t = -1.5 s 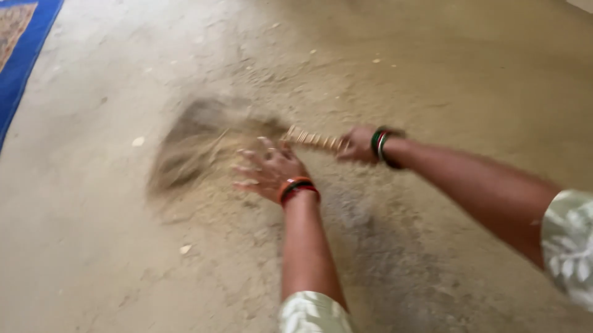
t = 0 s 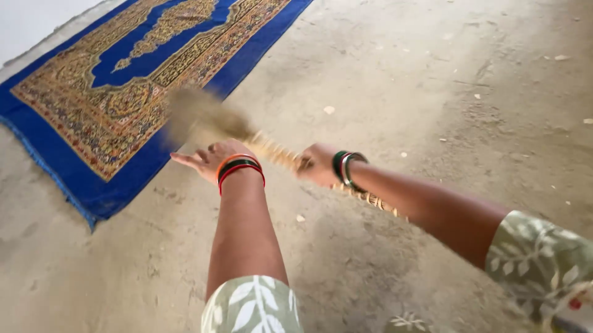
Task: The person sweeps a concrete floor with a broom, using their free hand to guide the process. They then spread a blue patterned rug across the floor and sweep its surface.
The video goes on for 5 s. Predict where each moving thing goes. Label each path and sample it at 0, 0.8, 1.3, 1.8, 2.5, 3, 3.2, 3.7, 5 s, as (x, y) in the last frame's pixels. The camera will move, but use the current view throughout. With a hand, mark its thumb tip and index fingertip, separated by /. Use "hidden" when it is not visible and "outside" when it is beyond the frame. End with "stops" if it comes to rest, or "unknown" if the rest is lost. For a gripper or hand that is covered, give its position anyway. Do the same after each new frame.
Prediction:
straw broom with wrapped handle: (271, 151) (321, 79) (171, 156) (212, 93) (178, 104) (210, 80) (196, 60) (159, 111) (225, 55)
left hand: (237, 156)/(226, 160) (240, 146)/(232, 142) (166, 175)/(150, 169) (128, 171)/(120, 170) (112, 174)/(98, 177) (145, 137)/(136, 138) (158, 145)/(148, 144) (151, 170)/(140, 172) (115, 194)/(107, 199)
right hand: (299, 175)/(306, 177) (322, 100)/(340, 105) (196, 160)/(214, 156) (224, 109)/(231, 105) (194, 119)/(202, 116) (223, 84)/(237, 90) (205, 72)/(218, 70) (177, 111)/(185, 104) (228, 72)/(231, 67)

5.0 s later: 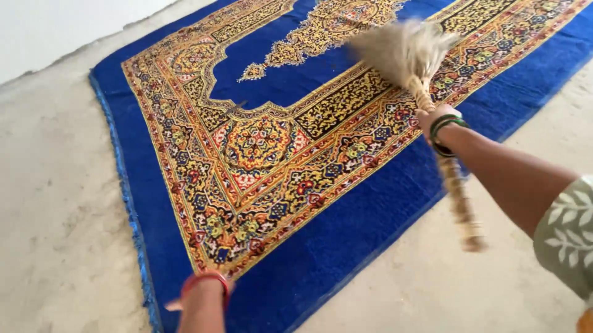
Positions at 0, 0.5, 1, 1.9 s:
straw broom with wrapped handle: (422, 98) (259, 183) (437, 107) (262, 138)
left hand: (210, 287)/(196, 282) (235, 190)/(203, 181) (217, 172)/(208, 161) (242, 164)/(222, 163)
right hand: (416, 126)/(422, 117) (282, 202)/(298, 196) (431, 121)/(443, 140) (286, 157)/(304, 148)

